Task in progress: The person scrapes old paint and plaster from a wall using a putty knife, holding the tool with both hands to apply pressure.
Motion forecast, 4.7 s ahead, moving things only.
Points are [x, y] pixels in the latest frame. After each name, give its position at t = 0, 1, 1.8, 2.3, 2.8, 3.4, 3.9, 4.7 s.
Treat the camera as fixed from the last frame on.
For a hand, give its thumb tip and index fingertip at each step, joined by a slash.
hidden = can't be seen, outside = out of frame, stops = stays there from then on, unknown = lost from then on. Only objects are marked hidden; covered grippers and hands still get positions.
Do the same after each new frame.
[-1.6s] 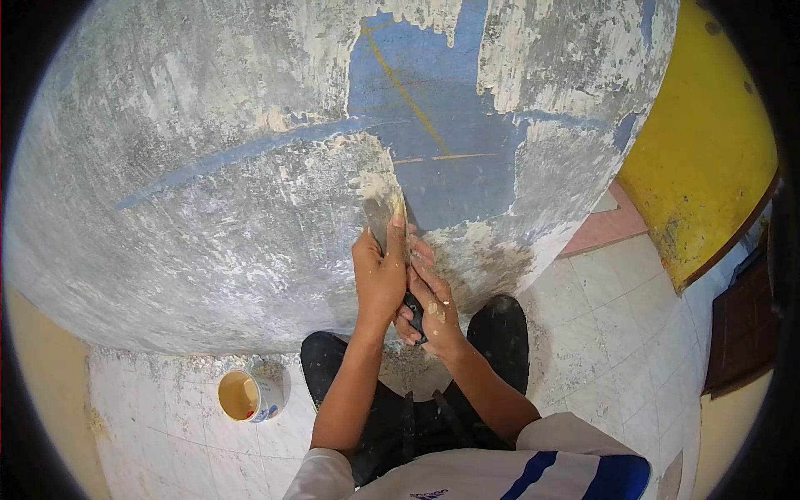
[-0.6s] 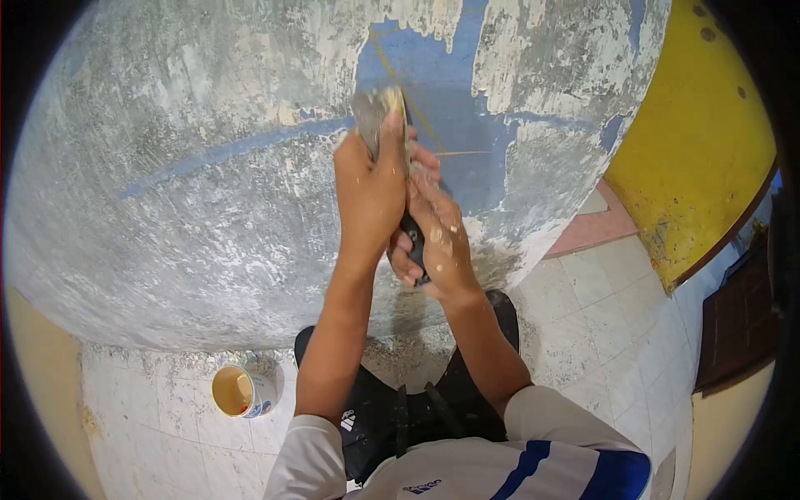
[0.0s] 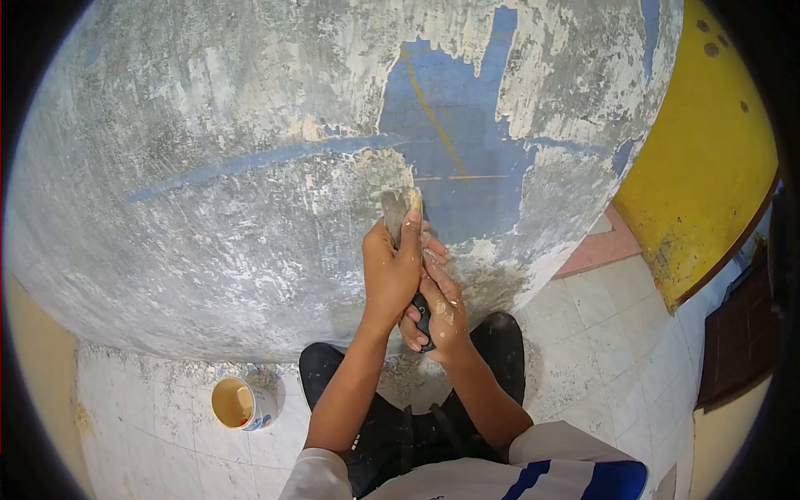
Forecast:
putty knife with black handle: [415, 269] [420, 273] [413, 247] [418, 268] [418, 239] [414, 253] [411, 213] [401, 204]
left hand: [419, 209]/[426, 227] [416, 215]/[428, 228] [413, 178]/[428, 196] [416, 211]/[430, 228] [417, 175]/[426, 194] [408, 194]/[423, 214] [410, 143]/[422, 163] [393, 130]/[414, 153]
right hand: [425, 272]/[403, 259] [431, 271]/[411, 269] [424, 238]/[403, 232] [428, 266]/[411, 248] [427, 235]/[409, 213] [423, 257]/[405, 245] [427, 216]/[407, 194] [410, 202]/[386, 194]

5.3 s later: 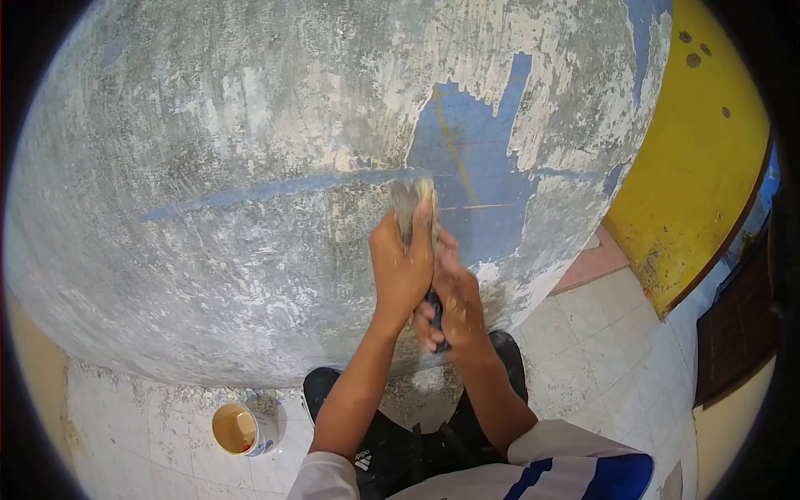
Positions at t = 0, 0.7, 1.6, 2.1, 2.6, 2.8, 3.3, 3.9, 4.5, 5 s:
putty knife with black handle: [425, 265] [431, 257] [476, 229] [463, 233] [412, 231] [462, 227] [464, 221] [487, 231] [478, 231] [424, 231]
left hand: [429, 197]/[436, 214] [431, 196]/[434, 210] [456, 201]/[488, 221] [434, 207]/[468, 222] [368, 213]/[411, 217] [430, 202]/[470, 221] [422, 201]/[465, 212] [457, 201]/[494, 219] [444, 200]/[487, 221] [387, 210]/[426, 225]
right hand: [443, 256]/[417, 248] [448, 249]/[422, 234] [480, 263]/[469, 244] [468, 267]/[459, 231] [433, 256]/[423, 221] [473, 260]/[464, 226] [473, 247]/[461, 218] [494, 260]/[487, 239] [485, 268]/[480, 232] [445, 259]/[434, 220]

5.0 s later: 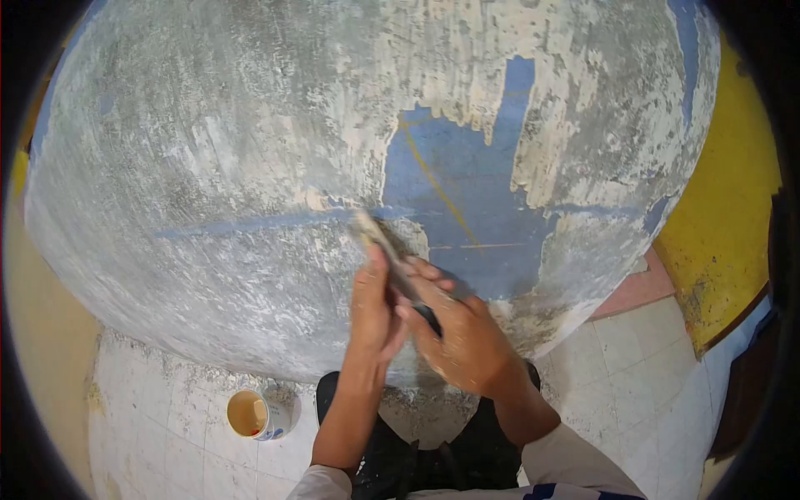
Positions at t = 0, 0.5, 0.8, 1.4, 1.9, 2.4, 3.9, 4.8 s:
putty knife with black handle: [399, 278] [369, 280] [441, 276] [452, 352] [493, 403] [440, 379] [429, 363] [425, 362]
left hand: [365, 250]/[406, 268] [332, 261]/[376, 273] [410, 245]/[458, 268] [436, 354]/[425, 360] [389, 418]/[383, 395] [472, 393]/[475, 378] [456, 373]/[439, 362] [457, 368]/[435, 358]
right hand: [413, 314]/[409, 268] [388, 319]/[383, 279] [435, 308]/[437, 281] [445, 378]/[449, 370] [497, 418]/[496, 399] [446, 396]/[438, 396] [430, 376]/[424, 386] [425, 372]/[422, 382]

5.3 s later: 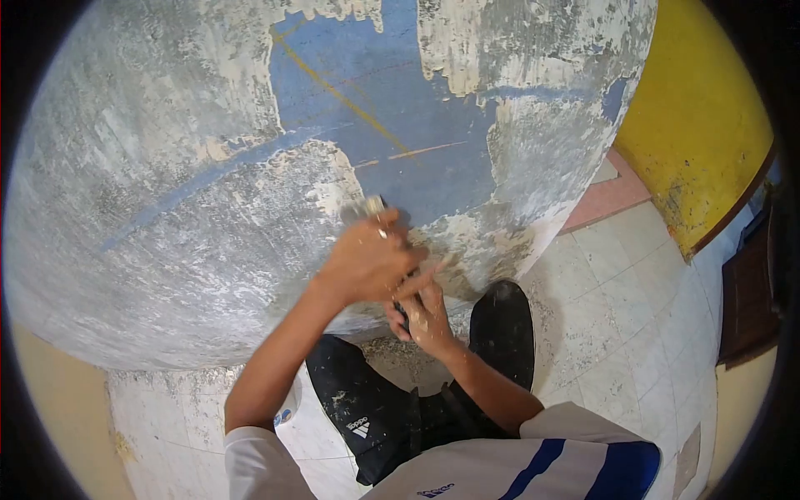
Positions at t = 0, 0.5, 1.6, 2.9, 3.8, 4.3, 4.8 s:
putty knife with black handle: [389, 269] [393, 304] [387, 299] [378, 269] [377, 284] [376, 273] [385, 293]
left hand: [431, 270]/[402, 260] [426, 299]/[402, 295] [423, 295]/[394, 289] [431, 266]/[393, 259] [420, 274]/[385, 272] [419, 264]/[390, 258] [428, 281]/[396, 276]
right hand: [400, 287]/[395, 297] [398, 312]/[398, 319] [393, 307]/[386, 315] [391, 280]/[379, 294] [385, 293]/[374, 303] [383, 278]/[373, 286] [393, 293]/[385, 306]

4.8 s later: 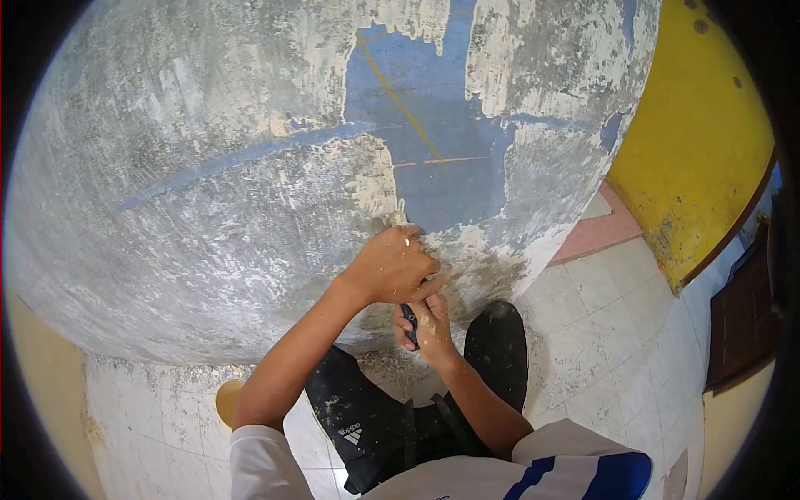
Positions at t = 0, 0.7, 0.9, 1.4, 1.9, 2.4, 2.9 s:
putty knife with black handle: [402, 287] [399, 288] [396, 275] [401, 236] [397, 277] [388, 274] [402, 262]
left hand: [444, 278]/[413, 274] [442, 282]/[408, 276] [442, 272]/[407, 267] [457, 235]/[416, 227] [443, 271]/[406, 265] [430, 265]/[405, 259] [452, 260]/[416, 257]
right hand: [410, 288]/[401, 301] [408, 291]/[397, 306] [404, 284]/[392, 298] [414, 244]/[397, 260] [404, 280]/[392, 299] [396, 272]/[380, 285] [411, 269]/[399, 283]

